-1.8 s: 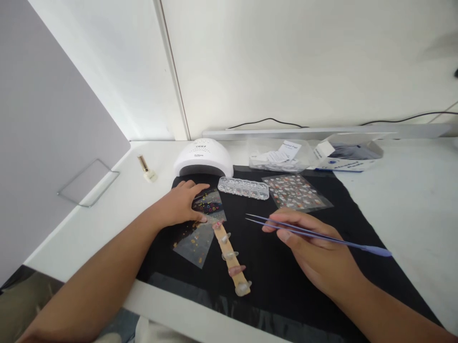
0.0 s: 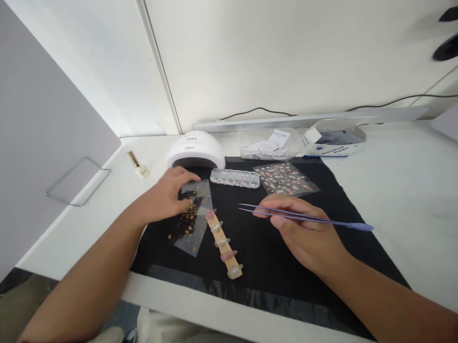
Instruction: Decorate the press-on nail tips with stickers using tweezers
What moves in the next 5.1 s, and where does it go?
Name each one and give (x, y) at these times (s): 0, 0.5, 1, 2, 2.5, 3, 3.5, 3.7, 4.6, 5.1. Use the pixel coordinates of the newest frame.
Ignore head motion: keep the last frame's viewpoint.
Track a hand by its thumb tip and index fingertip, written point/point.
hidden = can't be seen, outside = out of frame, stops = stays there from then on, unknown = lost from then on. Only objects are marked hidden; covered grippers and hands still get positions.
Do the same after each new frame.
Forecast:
purple tweezers: (306, 217) (308, 216) (319, 206) (306, 202) (305, 203) (296, 211) (371, 239) (381, 258) (363, 265) (364, 263)
wooden strip with press-on nail tips: (223, 245) (223, 245) (247, 236) stops
clear sticker sheet with colorful hearts and smileys: (195, 200) (193, 193) (193, 193) (199, 198) (196, 196) (190, 192) (241, 209) (252, 217) (254, 236) (253, 231)
left hand: (189, 201)/(200, 183) (204, 226)/(215, 219) (219, 239)/(217, 230) (204, 195)/(187, 180) (203, 197)/(190, 174) (196, 189)/(190, 168) (229, 212)/(220, 194) (238, 228)/(238, 212) (242, 235)/(243, 214) (241, 228)/(241, 209)
right hand: (269, 214)/(264, 206) (272, 212)/(266, 204) (279, 203)/(273, 195) (269, 200)/(265, 199) (267, 203)/(264, 200) (263, 209)/(254, 196) (320, 237)/(305, 225) (344, 266)/(326, 250) (317, 262)/(300, 249) (311, 256)/(299, 243)

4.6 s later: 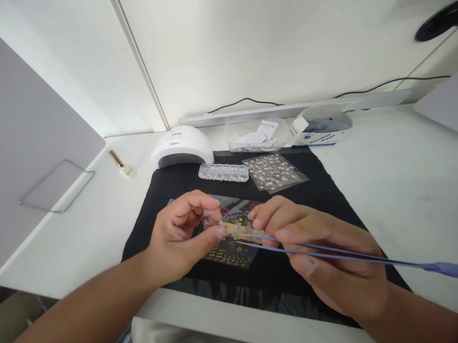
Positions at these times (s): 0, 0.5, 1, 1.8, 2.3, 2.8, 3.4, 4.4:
purple tweezers: (343, 255) (345, 253) (336, 242) (323, 235) (331, 236) (326, 227) (339, 241) (352, 255)
clear sticker sheet with colorful hearts and smileys: (233, 232) (231, 225) (235, 223) (232, 216) (229, 211) (214, 199) (202, 194) (223, 207)
left hand: (225, 230)/(223, 208) (224, 223)/(220, 203) (223, 231)/(223, 204) (222, 222)/(222, 200) (217, 214)/(217, 198) (200, 199)/(196, 181) (195, 193)/(185, 173) (213, 214)/(221, 202)
right hand: (296, 255)/(277, 242) (291, 249)/(276, 236) (291, 238)/(281, 225) (285, 234)/(274, 222) (284, 233)/(271, 222) (293, 227)/(285, 213) (289, 236)/(281, 221) (298, 257)/(279, 238)

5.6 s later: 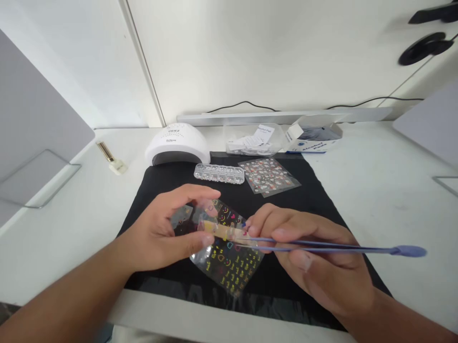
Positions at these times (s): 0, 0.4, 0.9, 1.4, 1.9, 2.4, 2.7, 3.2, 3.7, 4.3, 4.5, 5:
purple tweezers: (328, 247) (314, 251) (315, 273) (346, 218) (344, 231) (341, 238) (340, 255) (322, 275) (312, 264) (309, 264) (313, 266) (314, 267)
clear sticker sheet with colorful hearts and smileys: (225, 244) (222, 256) (224, 241) (201, 213) (188, 200) (191, 202) (211, 228) (221, 253) (225, 253) (227, 254) stops
left hand: (211, 237)/(222, 194) (218, 244)/(224, 229) (218, 239)/(229, 223) (191, 201)/(190, 186) (181, 186)/(177, 173) (184, 186)/(180, 175) (207, 210)/(205, 201) (226, 238)/(228, 228) (223, 244)/(235, 244) (219, 247)/(233, 250) stops
right hand: (294, 254)/(279, 243) (284, 264)/(265, 250) (279, 282)/(256, 264) (339, 212)/(327, 203) (315, 225)/(306, 213) (306, 233)/(298, 219) (308, 260)/(292, 238) (271, 274)/(268, 260) (282, 260)/(270, 252) (269, 262)/(255, 256) (268, 262)/(257, 260) (270, 260)/(257, 263)

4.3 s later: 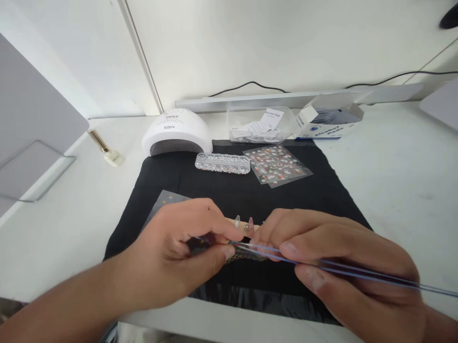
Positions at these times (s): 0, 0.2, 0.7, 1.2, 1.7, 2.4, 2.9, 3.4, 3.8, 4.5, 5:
purple tweezers: (347, 270) (351, 271) (352, 273) (350, 274) (349, 274) (347, 274) (345, 274) (342, 275) (343, 275) (339, 274) (338, 274)
right hand: (286, 262)/(275, 259) (285, 261)/(277, 263) (287, 259)/(277, 267) (284, 260)/(273, 268) (287, 262)/(273, 266) (287, 265)/(275, 273) (288, 266)/(276, 276) (289, 264)/(283, 282) (287, 259)/(282, 279) (286, 259)/(279, 278) (287, 261)/(279, 277)

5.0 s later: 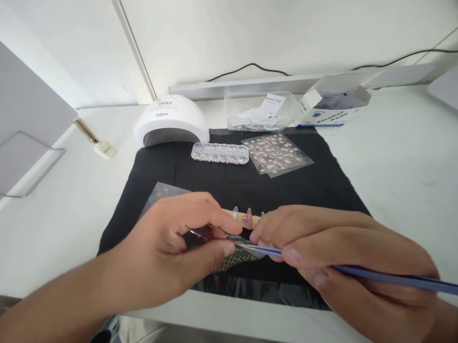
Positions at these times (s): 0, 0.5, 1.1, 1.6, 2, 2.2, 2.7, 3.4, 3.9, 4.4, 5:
purple tweezers: (348, 270) (342, 261) (339, 256) (335, 256) (336, 258) (335, 259) (334, 261) (327, 241) (326, 234) (324, 246) (330, 243)
clear sticker sheet with colorful hearts and smileys: (235, 252) (228, 260) (227, 260) (225, 261) (225, 262) (225, 262) (225, 262) (222, 267) stops
left hand: (228, 239)/(241, 243) (220, 240)/(243, 243) (221, 241)/(241, 244) (222, 239)/(238, 241) (223, 241)/(239, 240) (223, 239)/(239, 239) (225, 243)/(238, 242) (223, 242)/(238, 239) (226, 243)/(238, 237) (226, 241)/(236, 235) (225, 244)/(235, 233)
right hand: (289, 254)/(282, 273) (286, 249)/(273, 266) (295, 299)/(286, 271) (288, 240)/(272, 254) (280, 245)/(272, 264) (283, 247)/(276, 266) (279, 244)/(267, 263) (284, 235)/(265, 236) (277, 233)/(263, 233) (289, 243)/(272, 240) (279, 241)/(262, 240)

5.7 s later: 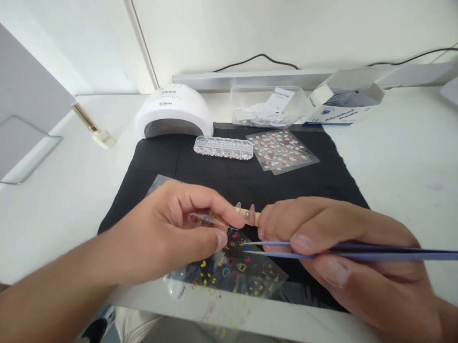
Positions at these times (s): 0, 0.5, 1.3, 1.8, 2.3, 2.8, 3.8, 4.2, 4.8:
purple tweezers: (352, 252) (353, 259) hidden (339, 290) hidden hidden hidden hidden hidden
clear sticker sheet with colorful hearts and smileys: (226, 271) (227, 269) (220, 258) (211, 247) (223, 247) (222, 248) (244, 178) (241, 181) (246, 183)
left hand: (230, 240)/(243, 229) (226, 241)/(240, 228) (222, 231)/(237, 217) (225, 224)/(231, 198) (223, 229)/(228, 213) (234, 253)/(244, 220) (232, 220)/(196, 114) (245, 232)/(258, 199) (240, 234)/(248, 192)
right hand: (316, 257)/(292, 256) (324, 266)/(300, 259) unknown

